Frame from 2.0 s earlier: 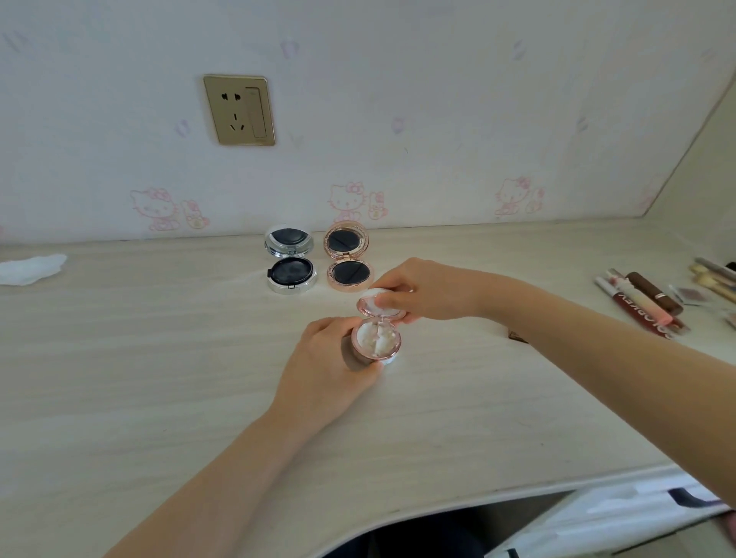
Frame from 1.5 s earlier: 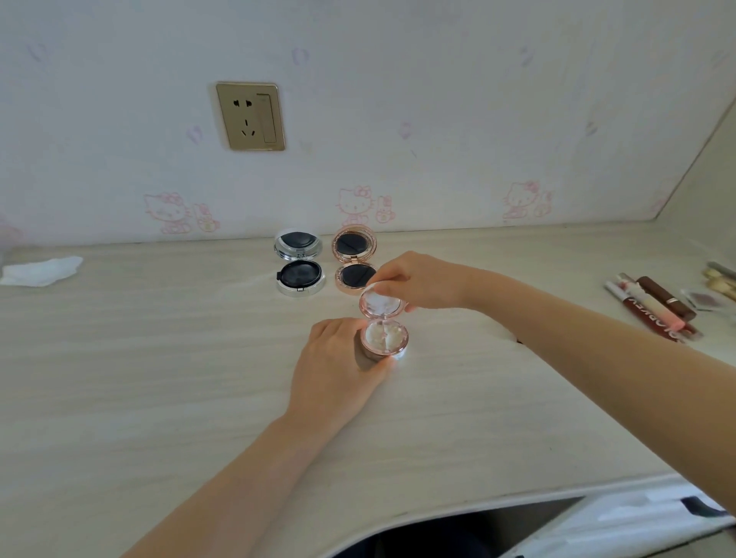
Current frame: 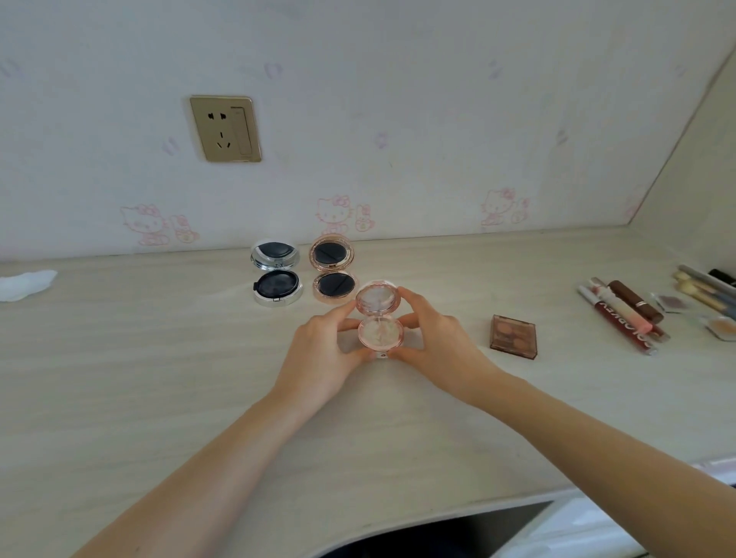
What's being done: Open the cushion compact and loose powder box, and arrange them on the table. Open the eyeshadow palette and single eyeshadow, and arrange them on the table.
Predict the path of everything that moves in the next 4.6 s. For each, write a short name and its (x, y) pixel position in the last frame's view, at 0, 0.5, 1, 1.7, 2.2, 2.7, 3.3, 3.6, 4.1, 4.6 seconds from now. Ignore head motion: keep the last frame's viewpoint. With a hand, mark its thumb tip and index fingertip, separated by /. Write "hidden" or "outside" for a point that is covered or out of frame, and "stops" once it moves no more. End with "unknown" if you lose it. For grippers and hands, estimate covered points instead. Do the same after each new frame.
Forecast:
small round pink loose powder box: (379, 322) (405, 286) (392, 280) (379, 269) stops
brown four-colour eyeshadow palette: (514, 337) (514, 337) (514, 337) (514, 337) (514, 337) (514, 337) (514, 336) (508, 329) (441, 312) (341, 336)
left hand: (381, 351)/(369, 295) (407, 300)/(395, 276) (384, 305)/(377, 302) (366, 299)/(362, 293) (371, 301)/(373, 291) (494, 336)/(481, 320) (509, 346)/(498, 307) (501, 340)/(489, 299) (414, 311)/(420, 310) (320, 328)/(350, 330)
right hand: (382, 348)/(392, 285) (407, 303)/(416, 254) (399, 292)/(404, 250) (387, 281)/(391, 242) (432, 282)/(430, 253) (519, 320)/(514, 293) (521, 353)/(517, 309) (517, 341)/(513, 316) (450, 329)/(444, 288) (349, 358)/(337, 311)

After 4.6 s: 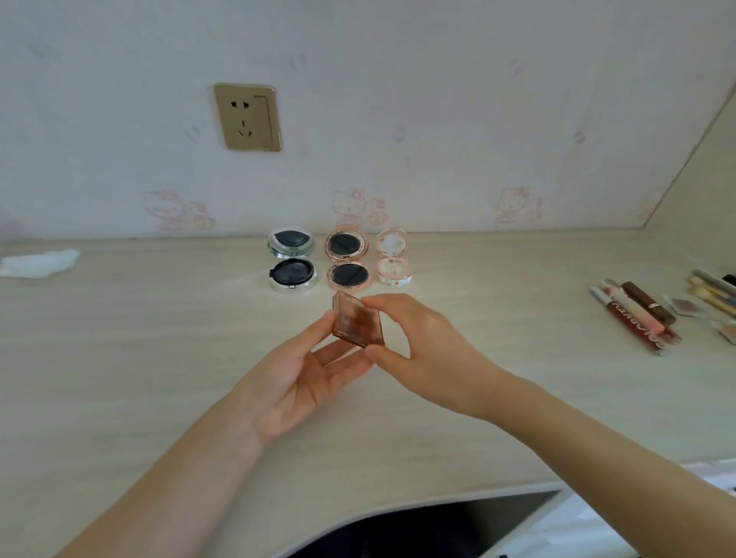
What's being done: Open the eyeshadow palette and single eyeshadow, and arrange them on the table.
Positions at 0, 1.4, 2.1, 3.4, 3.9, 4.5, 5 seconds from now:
brown four-colour eyeshadow palette: (358, 322) (365, 336) (313, 354) (297, 326) (289, 309) (288, 308) (280, 307)
left hand: (338, 313)/(366, 318) (343, 354)/(335, 319) (289, 389)/(290, 365) (272, 346)/(281, 328) (263, 325)/(270, 312) (276, 325)/(278, 301) (439, 342)/(444, 316)
right hand: (365, 343)/(355, 298) (375, 288)/(364, 292) (310, 306)/(298, 313) (304, 339)/(309, 296) (294, 318)/(303, 283) (331, 325)/(332, 290) (502, 347)/(502, 305)

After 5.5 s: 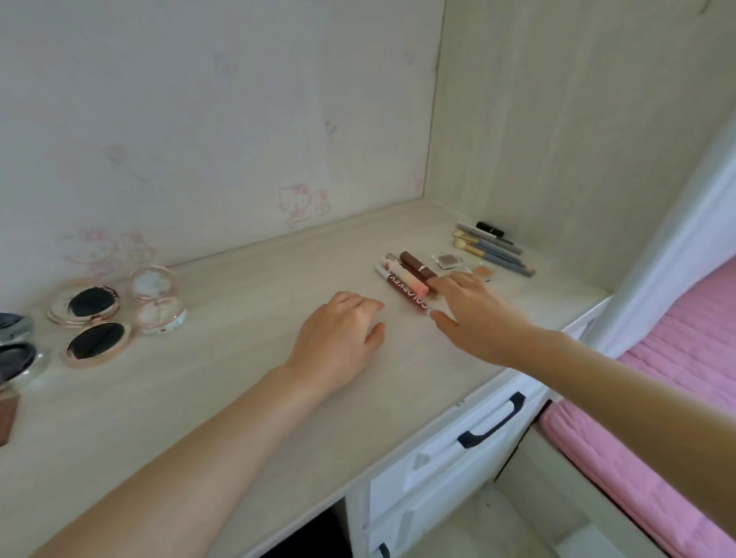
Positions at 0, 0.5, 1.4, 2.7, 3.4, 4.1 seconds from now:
mauve single eyeshadow in clear case: (447, 261) (447, 261) (454, 243) (249, 303) (84, 412) (82, 423)
left hand: (380, 316)/(381, 296) (434, 246)/(430, 240) (452, 247)/(439, 236) (240, 294)/(259, 295) (55, 403)/(101, 393) (50, 426)/(97, 408)
right hand: (432, 308)/(430, 280) (454, 258)/(461, 243) (463, 245)/(466, 247) (257, 316)/(247, 286) (66, 443)/(79, 398) (103, 374)/(84, 369)

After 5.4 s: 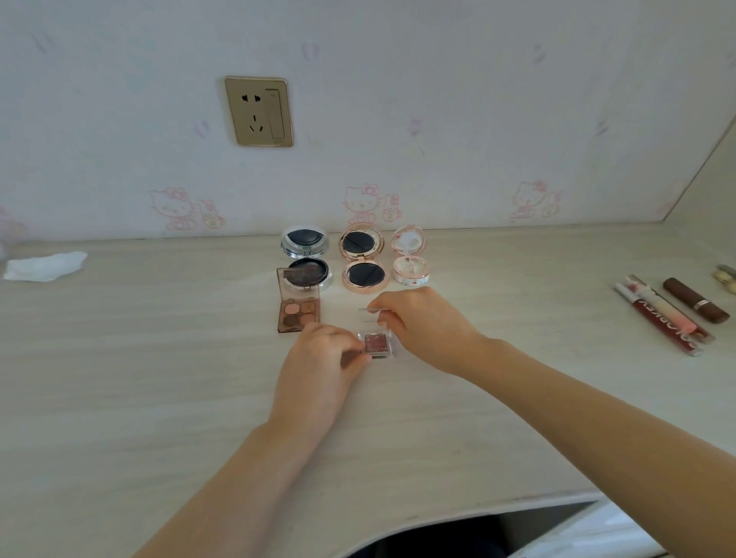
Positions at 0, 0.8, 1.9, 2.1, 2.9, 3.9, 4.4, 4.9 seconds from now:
mauve single eyeshadow in clear case: (376, 342) (376, 340) (368, 310) stops
left hand: (367, 361)/(367, 352) (363, 347)/(365, 343) (354, 313)/(350, 315) (361, 323)/(358, 314) (615, 334)/(615, 321) outside outside outside/(720, 292)
right hand: (386, 308)/(369, 305) (389, 348)/(391, 300) (384, 318)/(385, 282) (404, 323)/(398, 288) (687, 356)/(677, 319) outside outside outside/(732, 312)

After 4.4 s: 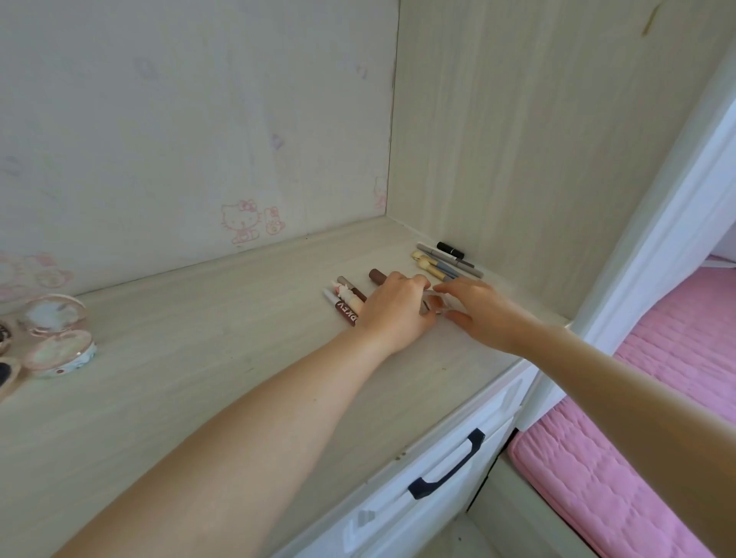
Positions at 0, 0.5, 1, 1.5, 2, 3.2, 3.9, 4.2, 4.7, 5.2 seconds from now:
orange single eyeshadow in clear case: (431, 299) (373, 312) (250, 355) (79, 395) outside outside (25, 453) (41, 453) (41, 453) (55, 442)
left hand: (435, 308)/(427, 284) (375, 304)/(361, 286) (262, 350)/(249, 322) (101, 411)/(87, 363) outside outside outside (7, 482)/(2, 478) (13, 483)/(11, 482) (6, 473)/(20, 470)
right hand: (443, 310)/(433, 289) (386, 324)/(371, 303) (277, 342)/(255, 351) (101, 388)/(112, 366) outside (35, 395)/(16, 394) (49, 399)/(28, 404) (50, 407)/(32, 414) (59, 404)/(46, 386) (56, 447)/(62, 382)

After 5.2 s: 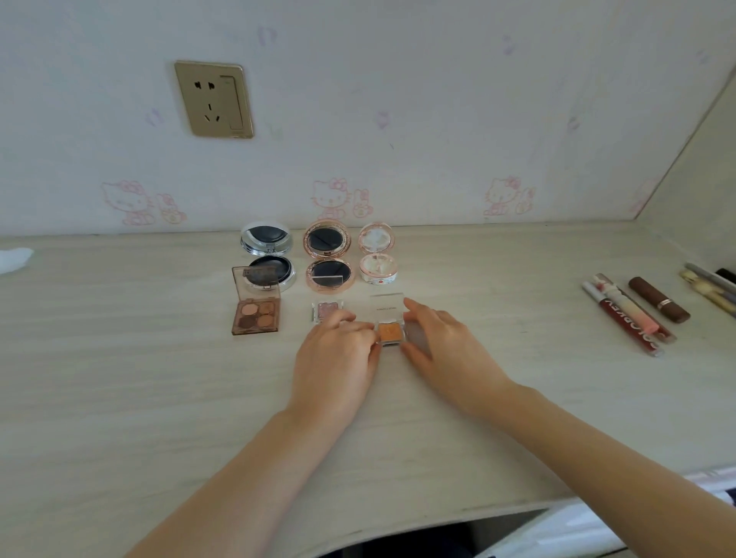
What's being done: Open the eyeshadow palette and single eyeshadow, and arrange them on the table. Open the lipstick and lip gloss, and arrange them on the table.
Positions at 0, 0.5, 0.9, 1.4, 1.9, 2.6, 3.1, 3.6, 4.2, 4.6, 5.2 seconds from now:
orange single eyeshadow in clear case: (390, 331) (387, 310) stops
brown lipstick tube: (659, 299) (659, 299) (659, 299) (659, 299) (659, 299) (659, 299) (654, 299) (671, 289) (615, 266) (495, 273) (390, 297)
left hand: (378, 340)/(379, 341) (360, 343)/(367, 334) (362, 337)/(366, 332) (373, 337)/(375, 331) (497, 348)/(503, 336) (642, 282)/(638, 282) (640, 284)/(624, 288) (659, 269)/(661, 258) (619, 270)/(610, 266) (500, 283)/(496, 275) (383, 314)/(398, 296)
right hand: (401, 335)/(404, 291) (400, 316)/(405, 276) (401, 312)/(401, 276) (427, 320)/(423, 284) (581, 337)/(572, 305) (695, 329)/(690, 308) (678, 308)/(679, 314) (690, 311)/(681, 307) (619, 299)/(640, 298) (504, 303)/(515, 305) (404, 314)/(411, 300)

